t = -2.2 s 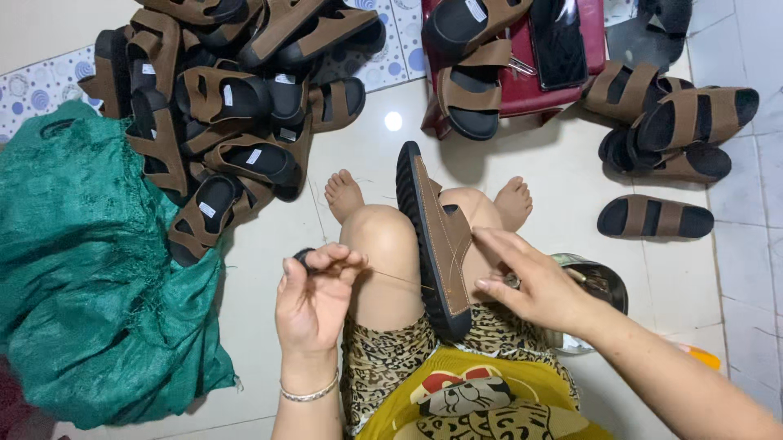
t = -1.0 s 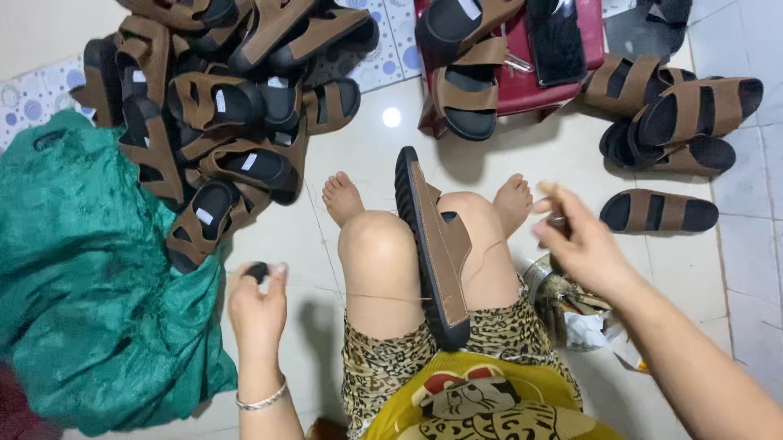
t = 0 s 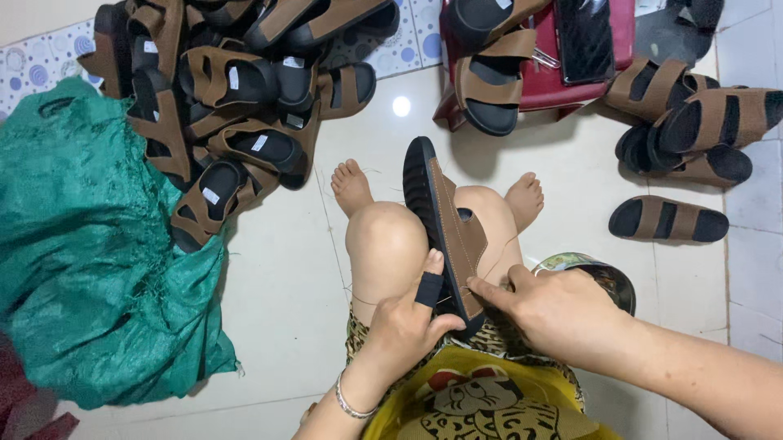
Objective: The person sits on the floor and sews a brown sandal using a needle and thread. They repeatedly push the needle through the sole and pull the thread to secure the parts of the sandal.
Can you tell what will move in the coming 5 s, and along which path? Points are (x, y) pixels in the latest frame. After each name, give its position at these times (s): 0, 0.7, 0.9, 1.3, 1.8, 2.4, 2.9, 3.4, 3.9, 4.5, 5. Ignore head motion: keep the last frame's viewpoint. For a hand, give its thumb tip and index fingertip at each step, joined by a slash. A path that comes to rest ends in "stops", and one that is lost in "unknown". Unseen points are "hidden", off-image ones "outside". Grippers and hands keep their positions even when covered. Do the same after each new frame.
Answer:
sewing awl needle: (487, 290) (479, 287) (477, 287) (583, 256) (480, 289) (471, 287) (535, 268) (497, 287) (653, 219) (497, 295) (530, 245)
brown thread: (365, 301) (436, 306) (432, 296) (427, 300) (449, 301) (433, 296) (434, 289) (441, 291) (474, 289) (391, 285) (397, 285)
left hand: (468, 324)/(433, 261) (434, 341)/(440, 328) (420, 294)/(425, 277) (407, 293)/(398, 264) (449, 312)/(438, 271) (431, 299)/(407, 253) (415, 294)/(396, 252) (411, 304)/(403, 269) (388, 324)/(409, 323) (253, 252)/(269, 267) (310, 258)/(273, 236)
right hand: (525, 315)/(475, 282) (480, 297)/(467, 265) (478, 297)/(467, 267) (580, 266)/(549, 246) (499, 299)/(468, 284) (470, 296)/(464, 264) (529, 288)/(511, 264) (498, 288)/(487, 272) (624, 210)/(615, 189) (492, 265)/(476, 294) (533, 255)/(515, 226)

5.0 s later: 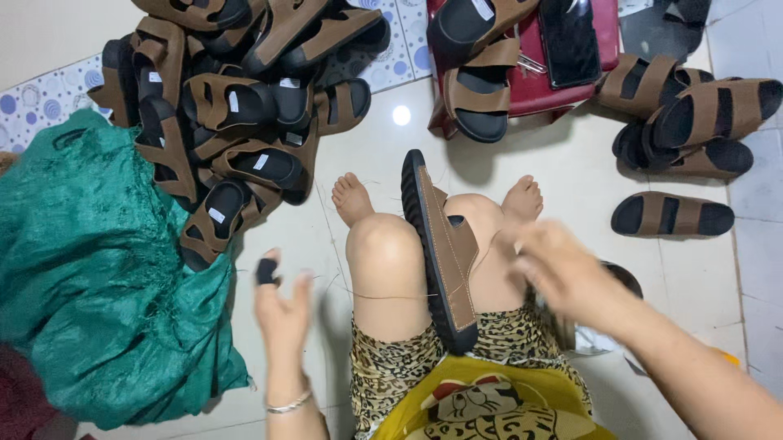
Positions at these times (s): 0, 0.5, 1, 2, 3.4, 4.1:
brown sandal with black sole: (440, 252) (440, 251) (437, 248) (458, 253) (456, 275) (454, 274)
sewing awl needle: (521, 251) (471, 291) (474, 288) (494, 296) (606, 267) (530, 345)
brown thread: (391, 296) (420, 297) (420, 297) (462, 306) (536, 304) (437, 316)
left hand: (310, 273)/(273, 253) (452, 329)/(404, 251) (459, 321)/(418, 256) (451, 314)/(446, 285) (477, 346)/(424, 277) (309, 232)/(313, 209)
right hand: (524, 261)/(505, 233) (489, 301)/(459, 285) (478, 300)/(466, 282) (523, 302)/(493, 279) (586, 247)/(586, 250) (517, 348)/(507, 342)

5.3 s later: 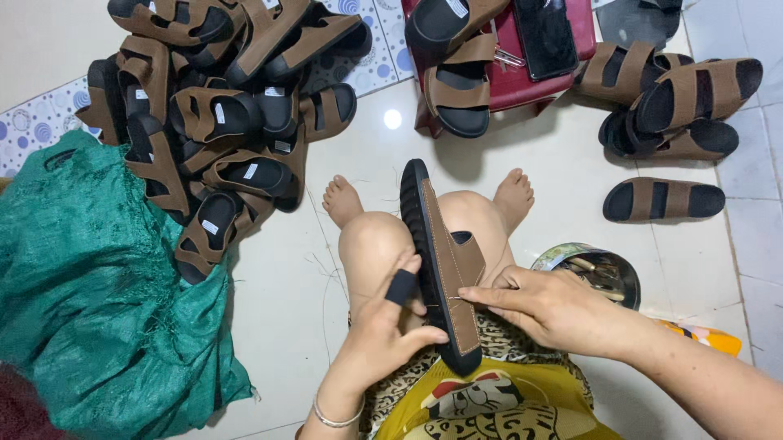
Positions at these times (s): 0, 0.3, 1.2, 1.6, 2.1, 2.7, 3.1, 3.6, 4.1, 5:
sewing awl needle: (471, 298) (471, 302) (461, 299) (557, 295) (500, 293) (702, 185) (518, 331) (498, 308) (480, 287) (454, 283)
brown thread: (335, 281) (335, 281) (423, 308) (414, 306) (426, 302) (423, 300) (413, 293) (391, 294) (346, 294) (346, 294)
left hand: (448, 335)/(419, 256) (457, 337)/(425, 262) (428, 308)/(428, 311) (366, 297)/(365, 298) (390, 305)/(386, 283) (297, 284)/(310, 293) (224, 261)/(246, 261) (273, 261)/(287, 277) (439, 315)/(414, 253) (457, 320)/(421, 255)
right hand: (497, 311)/(463, 292) (507, 312)/(465, 296) (474, 308)/(460, 282) (560, 301)/(535, 271) (518, 303)/(492, 289) (668, 177)/(668, 161) (503, 330)/(508, 335) (523, 240)/(516, 253) (506, 300)/(471, 282) (455, 294)/(463, 280)

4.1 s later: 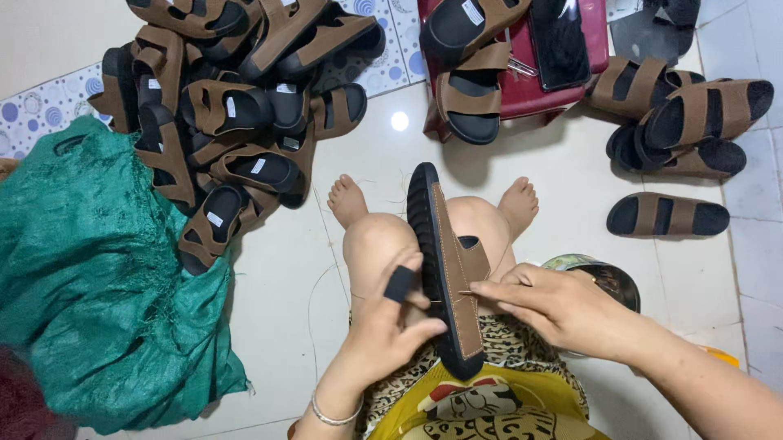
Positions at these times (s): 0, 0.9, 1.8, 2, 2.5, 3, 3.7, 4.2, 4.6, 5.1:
sewing awl needle: (482, 293) (456, 289) (563, 283) (521, 279) (496, 293) (486, 292) (503, 300) (520, 308) (497, 296) (475, 283)
brown thread: (349, 293) (349, 293) (436, 287) (436, 292) (439, 292) (439, 292) (465, 293) (412, 279) (392, 282) (349, 284)
left hand: (440, 320)/(418, 256) (458, 325)/(425, 259) (422, 289)/(412, 264) (455, 310)/(431, 259) (433, 311)/(429, 287) (441, 313)/(431, 287) (405, 327)/(433, 313) (282, 228)/(295, 216) (291, 242)/(304, 248) (444, 316)/(422, 247)
right hand: (508, 308)/(474, 289) (457, 299)/(466, 286) (565, 287)/(532, 259) (509, 283)/(496, 295) (498, 299)/(497, 281) (484, 291)/(504, 290) (585, 268)/(573, 225) (485, 306)/(470, 323) (491, 223)/(494, 237) (506, 296)/(465, 278)

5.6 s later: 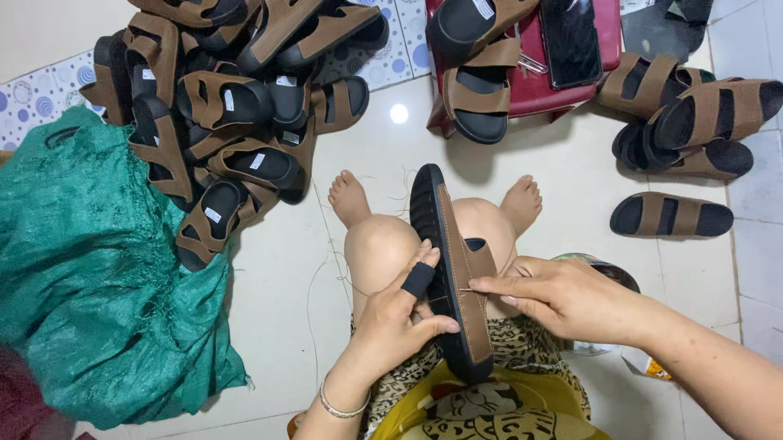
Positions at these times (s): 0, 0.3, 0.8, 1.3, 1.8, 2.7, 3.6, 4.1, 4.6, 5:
brown sandal with black sole: (453, 273) (453, 273) (453, 270) (455, 271) (452, 268) (444, 252) (456, 334) (460, 334) (460, 328) (460, 341)
sewing awl needle: (481, 291) (479, 289) (463, 284) (470, 285) (545, 279) (492, 286) (484, 363) (499, 340) (509, 331) (501, 351)
brown thread: (352, 287) (352, 287) (352, 287) (441, 298) (474, 280) (374, 315) (468, 363) (464, 345) (483, 321) (489, 344)
left hand: (458, 327)/(436, 253) (456, 325)/(436, 254) (458, 320)/(429, 248) (420, 307)/(430, 303) (457, 305)/(429, 256) (490, 319)/(435, 254) (466, 391)/(426, 324) (455, 379)/(434, 335) (482, 368)/(456, 375) outside
right hand: (513, 299)/(472, 285) (512, 300)/(472, 284) (470, 296)/(461, 274) (479, 297)/(464, 263) (551, 281)/(518, 257) (486, 289)/(500, 288) (483, 360)/(489, 351) (485, 343)/(480, 340) (484, 339)/(476, 325) (469, 354)/(467, 352)

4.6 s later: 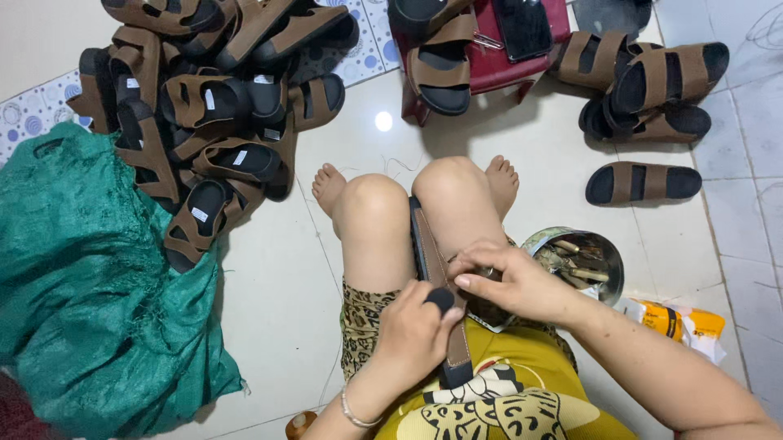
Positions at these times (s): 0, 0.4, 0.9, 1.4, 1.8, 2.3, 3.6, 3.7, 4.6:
brown sandal with black sole: (440, 284) (439, 292) (441, 291) (441, 291) (441, 291) (441, 291) (436, 263) stops
sewing awl needle: (482, 271) (473, 286) (494, 277) (511, 270) (504, 269) (485, 284) (474, 259) (506, 252) (456, 278)
brown thread: (458, 266) (459, 276) (421, 313) (446, 289) (396, 274) (383, 279) (456, 269) (462, 268) (346, 283)
left hand: (459, 309)/(436, 320) (434, 351)/(429, 360) (366, 304)/(372, 285) (395, 297)/(421, 293) (310, 221)/(329, 208) (286, 233)/(301, 219) (453, 341)/(419, 278) (421, 339)/(410, 297) (439, 313)/(412, 238)
right hand: (458, 281)/(451, 271) (443, 291)/(443, 293) (468, 261)/(456, 258) (496, 274)/(483, 246) (483, 280)/(467, 271) (474, 285)/(485, 293) (457, 270)/(453, 236) (482, 260)/(482, 219) (482, 293)/(449, 272)

